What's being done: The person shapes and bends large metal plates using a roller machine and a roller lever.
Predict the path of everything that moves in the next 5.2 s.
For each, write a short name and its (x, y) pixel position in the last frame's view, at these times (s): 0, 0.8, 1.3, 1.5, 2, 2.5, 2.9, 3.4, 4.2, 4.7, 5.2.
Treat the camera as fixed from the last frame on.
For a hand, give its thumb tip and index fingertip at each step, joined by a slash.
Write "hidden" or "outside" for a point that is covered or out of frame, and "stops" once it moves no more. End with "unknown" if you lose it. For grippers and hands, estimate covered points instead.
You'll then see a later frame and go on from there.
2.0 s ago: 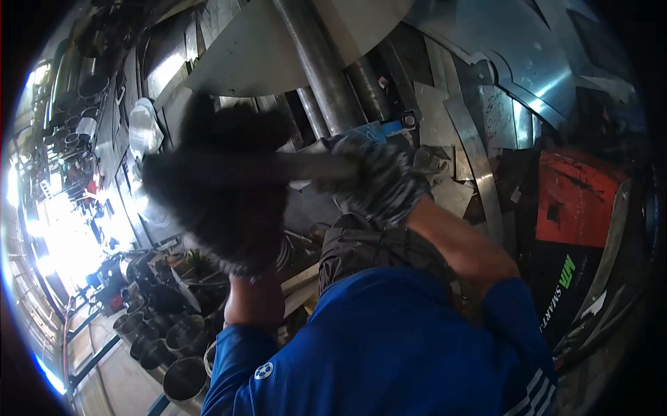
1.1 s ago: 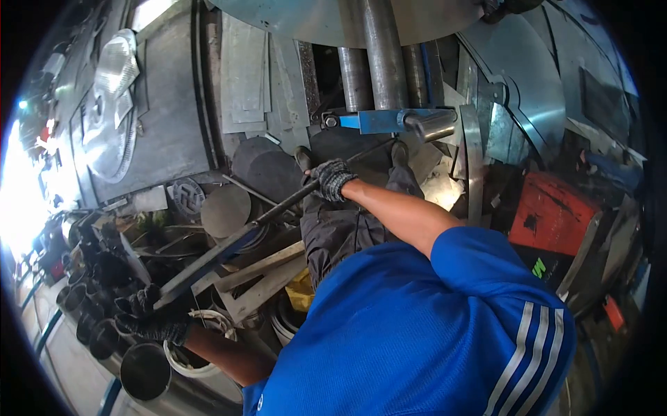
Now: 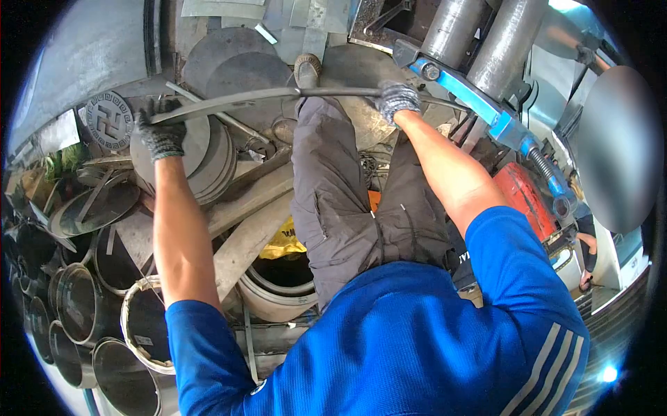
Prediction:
long metal lever bar: (302, 93) (336, 190) (359, 246) (407, 282) (492, 332) (532, 325) (534, 317) (536, 310) (539, 230) (528, 201) (492, 159)
left hand: (140, 113)/(151, 101) (172, 265)/(180, 258) (227, 358)/(242, 351) (294, 415)/(309, 409) outside/(466, 413) (512, 384)/(519, 375) (507, 365)/(509, 363) (535, 337)/(536, 334) (596, 277)/(599, 268) (582, 197)/(580, 172) (566, 202)/(569, 188)
right hand: (369, 97)/(383, 90) (339, 213)/(326, 179) (353, 229)/(349, 214) (385, 252)/(380, 237) (460, 297)/(460, 288) (500, 292)/(510, 286) (513, 293)/(527, 280) (546, 290)/(542, 287) (552, 254)/(545, 256) (545, 224)/(539, 225) (523, 183)/(516, 185)

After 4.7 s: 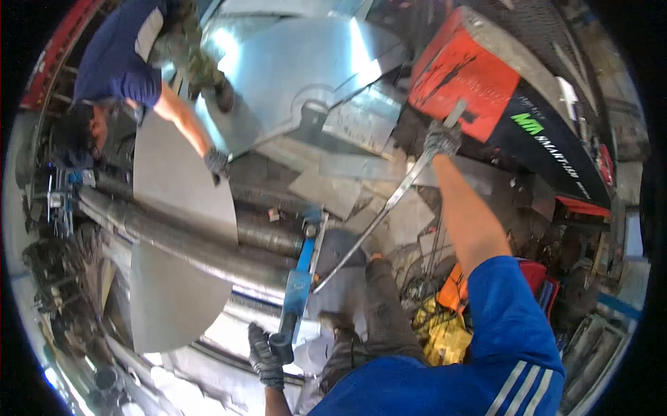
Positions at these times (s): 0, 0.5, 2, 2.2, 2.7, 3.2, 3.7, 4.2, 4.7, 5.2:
long metal lever bar: (390, 205) (385, 197) (382, 195) (374, 205) outside (305, 413) (309, 381) (308, 361) (300, 384) (299, 394)
left hand: (262, 337)/(255, 327) (282, 337)/(273, 334) (276, 330)/(271, 326) (278, 328)/(270, 324) outside outside outside (299, 402)/(301, 400) outside outside
right hand: (436, 116)/(446, 120) (412, 120)/(421, 125) (393, 139)/(392, 126) (386, 148)/(372, 143) (311, 414)/(296, 406) (312, 373)/(313, 369) (314, 352)/(313, 347) (314, 338)/(313, 329) (302, 388)/(297, 375) (251, 361)/(255, 338)

